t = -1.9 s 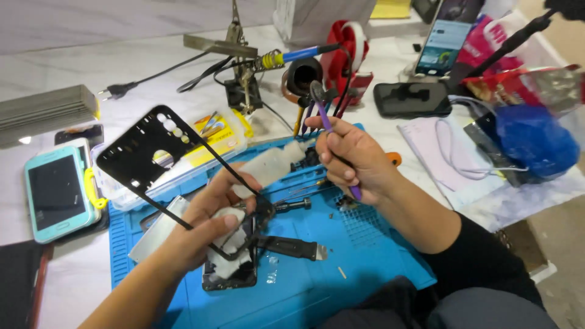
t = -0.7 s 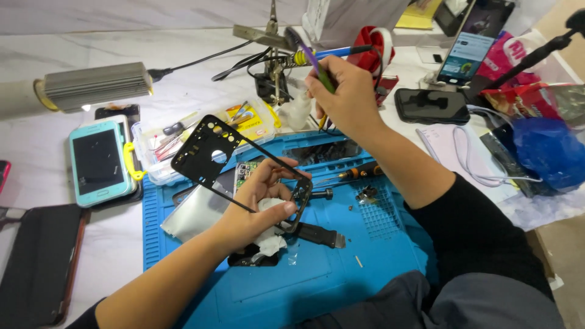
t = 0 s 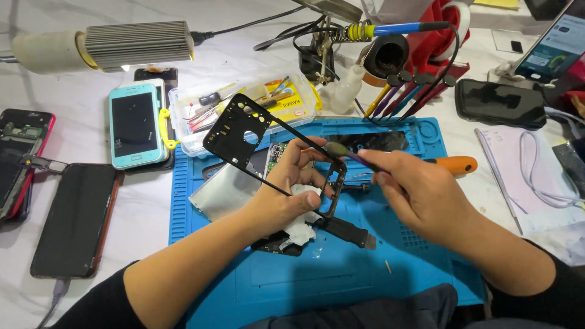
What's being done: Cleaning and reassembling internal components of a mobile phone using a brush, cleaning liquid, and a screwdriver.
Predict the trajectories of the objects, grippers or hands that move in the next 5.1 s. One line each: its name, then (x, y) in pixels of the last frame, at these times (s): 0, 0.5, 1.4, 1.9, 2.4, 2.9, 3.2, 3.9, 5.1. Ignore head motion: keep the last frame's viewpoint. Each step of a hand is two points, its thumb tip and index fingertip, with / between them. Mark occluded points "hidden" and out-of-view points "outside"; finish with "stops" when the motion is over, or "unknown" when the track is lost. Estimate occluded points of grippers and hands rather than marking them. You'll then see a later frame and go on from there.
black plastic phone frame: (274, 155) (278, 153) (263, 149) (269, 155) (272, 153) (279, 206) (295, 228) (353, 222) (356, 210)
purple and green toothbrush: (384, 171) (374, 174) (380, 185) (386, 182) (375, 201) (389, 181) (386, 179) (385, 186) (389, 193)
crumpled white tissue: (302, 216) (307, 212) (304, 202) (307, 198) (305, 195) (328, 199) (333, 213) (313, 229) (318, 227)
left hand: (315, 198)/(326, 147) (320, 196)/(324, 145) (322, 208)/(317, 137) (329, 219)/(324, 143) (327, 217)/(317, 138) (355, 249)/(323, 155) (357, 240)/(330, 162) (330, 174)/(340, 188) (331, 182)/(345, 201)
right hand: (382, 178)/(363, 152) (371, 180)/(352, 159) (378, 192)/(359, 171) (385, 192)/(364, 170) (379, 209)/(356, 189) (367, 202)/(380, 190) (366, 199)/(370, 182) (384, 189)/(370, 168) (380, 189)/(386, 189)

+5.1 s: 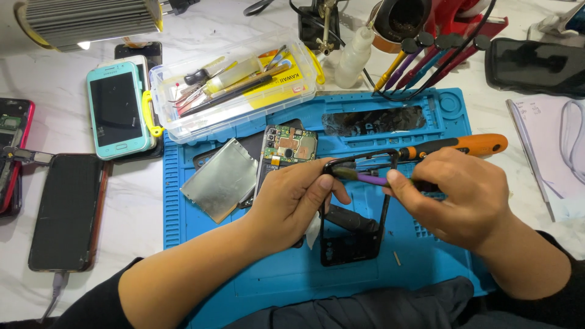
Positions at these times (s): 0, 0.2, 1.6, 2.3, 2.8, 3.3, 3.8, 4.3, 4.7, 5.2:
black plastic phone frame: (356, 208) (352, 206) (360, 215) (358, 211) (355, 209) (366, 225) (365, 223) (369, 221) (382, 219) (373, 230)
purple and green toothbrush: (398, 184) (410, 168) (403, 187) (408, 184) (427, 163) (409, 177) (435, 163) (437, 157) (432, 153) (402, 175)
crumpled white tissue: (313, 228) (309, 226) (310, 239) (312, 237) (305, 225) (306, 240) (304, 237) (305, 235) (308, 241) (304, 249)
left hand: (327, 177)/(345, 196) (322, 170)/(341, 190) (330, 183)/(346, 198) (331, 187)/(344, 199) (317, 161)/(339, 164) (328, 178)/(343, 179) (329, 179)/(342, 185) (326, 172)/(339, 178) (333, 181)/(345, 178) (344, 199)/(362, 183)
right hand: (388, 179)/(395, 179) (404, 168)/(404, 161) (398, 176)/(432, 189) (405, 176)/(405, 183) (419, 166)/(420, 155) (408, 176)/(403, 172) (429, 167)/(427, 162) (437, 160)/(432, 145) (408, 164)/(403, 148) (372, 185)/(371, 173)

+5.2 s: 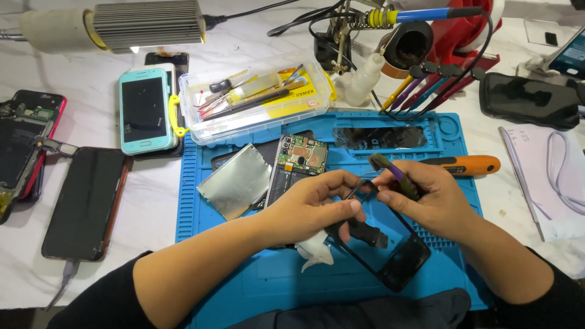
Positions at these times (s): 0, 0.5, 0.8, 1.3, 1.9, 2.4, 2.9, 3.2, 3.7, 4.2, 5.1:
black plastic phone frame: (380, 235) (390, 235) (388, 202) (393, 175) (386, 157) (392, 168) (386, 176) (379, 165) (380, 167) (385, 174) (383, 163)
purple and green toothbrush: (408, 186) (406, 191) (443, 162) (401, 177) (441, 145) (418, 165) (410, 176) (425, 159) (424, 158) (400, 174) (422, 156)
crumpled white tissue: (315, 249) (311, 252) (312, 239) (315, 225) (306, 219) (311, 223) stops
left hand: (356, 203)/(371, 190) (362, 211)/(364, 220) (348, 186)/(350, 190) (339, 171)/(347, 161) (327, 161)/(339, 148) (333, 167)/(340, 151) (331, 171)/(342, 153) (321, 172)/(335, 158) (333, 167)/(344, 152) (335, 173)/(348, 156) (332, 168)/(346, 149)
right hand: (379, 193)/(378, 183) (380, 201)/(376, 189) (438, 167)/(424, 157) (404, 177)/(386, 171) (438, 143)/(427, 136) (417, 164)/(404, 156) (408, 176)/(394, 167) (415, 165)/(417, 147) (414, 161)/(418, 149) (401, 170)/(384, 168) (426, 152)/(407, 151)

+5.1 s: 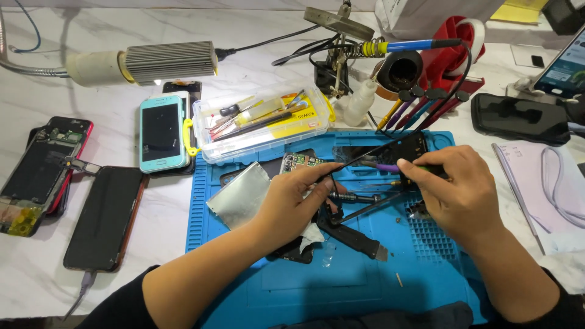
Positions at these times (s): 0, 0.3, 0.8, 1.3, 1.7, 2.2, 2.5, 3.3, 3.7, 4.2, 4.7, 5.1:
black plastic phone frame: (377, 176) (382, 186) (380, 170) (379, 168) (381, 190) (369, 188) (374, 190) (371, 193) (382, 182) (398, 194) (404, 227) (389, 192)
purple and green toothbrush: (413, 170) (398, 181) (416, 167) (447, 157) (435, 157) (433, 163) (429, 171) (448, 153) (470, 150) (464, 174) (489, 185) (454, 159)
crumpled white tissue: (312, 235) (313, 240) (313, 239) (312, 235) (303, 246) (307, 243) (307, 242) (307, 240) (314, 237) (326, 217) (325, 216) (323, 226)
left hand: (329, 182)/(342, 165) (333, 185)/(347, 168) (332, 186)/(344, 165) (328, 180)/(338, 162) (339, 189)/(354, 186) (329, 183)/(344, 170) (329, 183)/(344, 173) (328, 182)/(346, 177) (327, 181)/(342, 168) (338, 213)/(357, 185) (346, 193)/(353, 175) (343, 188)/(349, 180)
right hand: (418, 166)/(399, 165) (404, 177)/(387, 173) (428, 162)/(407, 161) (439, 157)/(441, 148) (429, 156)/(426, 149) (423, 163)/(423, 152) (424, 169)/(424, 162) (446, 152)/(439, 148) (473, 151)/(463, 137) (436, 189)/(435, 168) (477, 188)/(464, 213) (450, 166)/(431, 154)

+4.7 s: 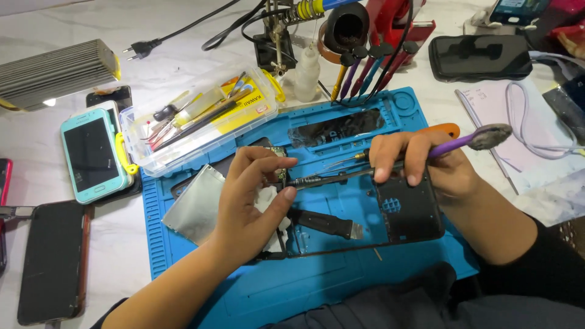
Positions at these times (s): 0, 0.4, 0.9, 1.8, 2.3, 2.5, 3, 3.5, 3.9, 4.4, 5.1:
black plastic phone frame: (358, 212) (342, 174) (365, 160) (361, 159) (362, 157) (361, 157) (397, 176) (396, 181) (390, 191) stops
purple and green toothbrush: (437, 151) (404, 124) (441, 107) (433, 107) (433, 107) (432, 107) (412, 115) (399, 124) (392, 147) (378, 182) (370, 130)
crumpled white tissue: (272, 218) (277, 227) (276, 223) hidden hidden hidden hidden (165, 163) (171, 166) (164, 214) (243, 200)
opened phone with exposed battery and circuit board: (269, 201) (269, 201) (269, 201) (269, 201) (269, 201) (269, 201) (269, 201) (269, 201) (262, 202) (265, 202) (325, 182)
left hand: (291, 187)/(295, 166) (289, 181)/(297, 170) (271, 170)/(289, 166) (232, 148)/(239, 142) (212, 137)/(220, 130) (203, 135)/(216, 127) (224, 127)/(213, 137) (254, 162)/(242, 142) (252, 165)/(244, 148) (244, 166)/(239, 156) (218, 166)/(245, 155)
right hand: (425, 156)/(416, 185) (401, 132)/(380, 123) (416, 113)/(415, 105) (408, 111)/(406, 103) (407, 110)/(406, 104) (408, 110)/(405, 104) (390, 114)/(384, 118) (378, 125)/(377, 121) (375, 151)/(368, 142) (361, 190)/(344, 184) (345, 146)/(339, 129)

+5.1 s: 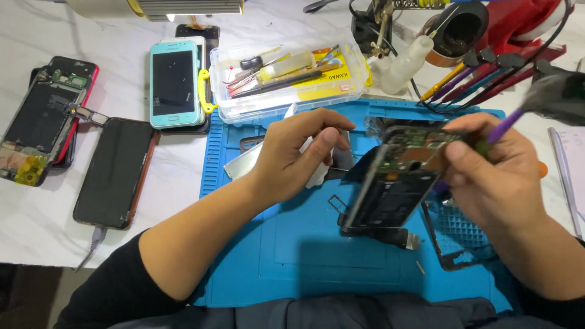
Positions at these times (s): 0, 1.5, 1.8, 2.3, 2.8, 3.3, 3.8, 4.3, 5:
purple and green toothbrush: (489, 142) (510, 145) (548, 142) (487, 132) (495, 106) (490, 115) (462, 124) (442, 129) (432, 142)
crumpled white tissue: (315, 174) (299, 166) stops
opened phone with exposed battery and circuit board: (399, 181) (413, 190) (435, 190) (391, 176) (369, 157) (354, 136) (359, 144) (366, 151) (373, 161)
left hand: (332, 131)/(352, 128) (363, 212)/(390, 183) (374, 213)/(403, 205) (346, 167)/(414, 208) (328, 150)/(395, 174) (317, 139)/(378, 141) (303, 135)/(388, 146) (328, 144)/(387, 157) (338, 152)/(391, 170)
right hand: (452, 150)/(449, 131) (482, 151)/(477, 135) (515, 146)/(510, 131) (467, 130)/(467, 118) (480, 113)/(495, 84) (467, 122)/(484, 83) (463, 127)/(470, 94) (445, 145)/(443, 118) (442, 154)/(435, 131)

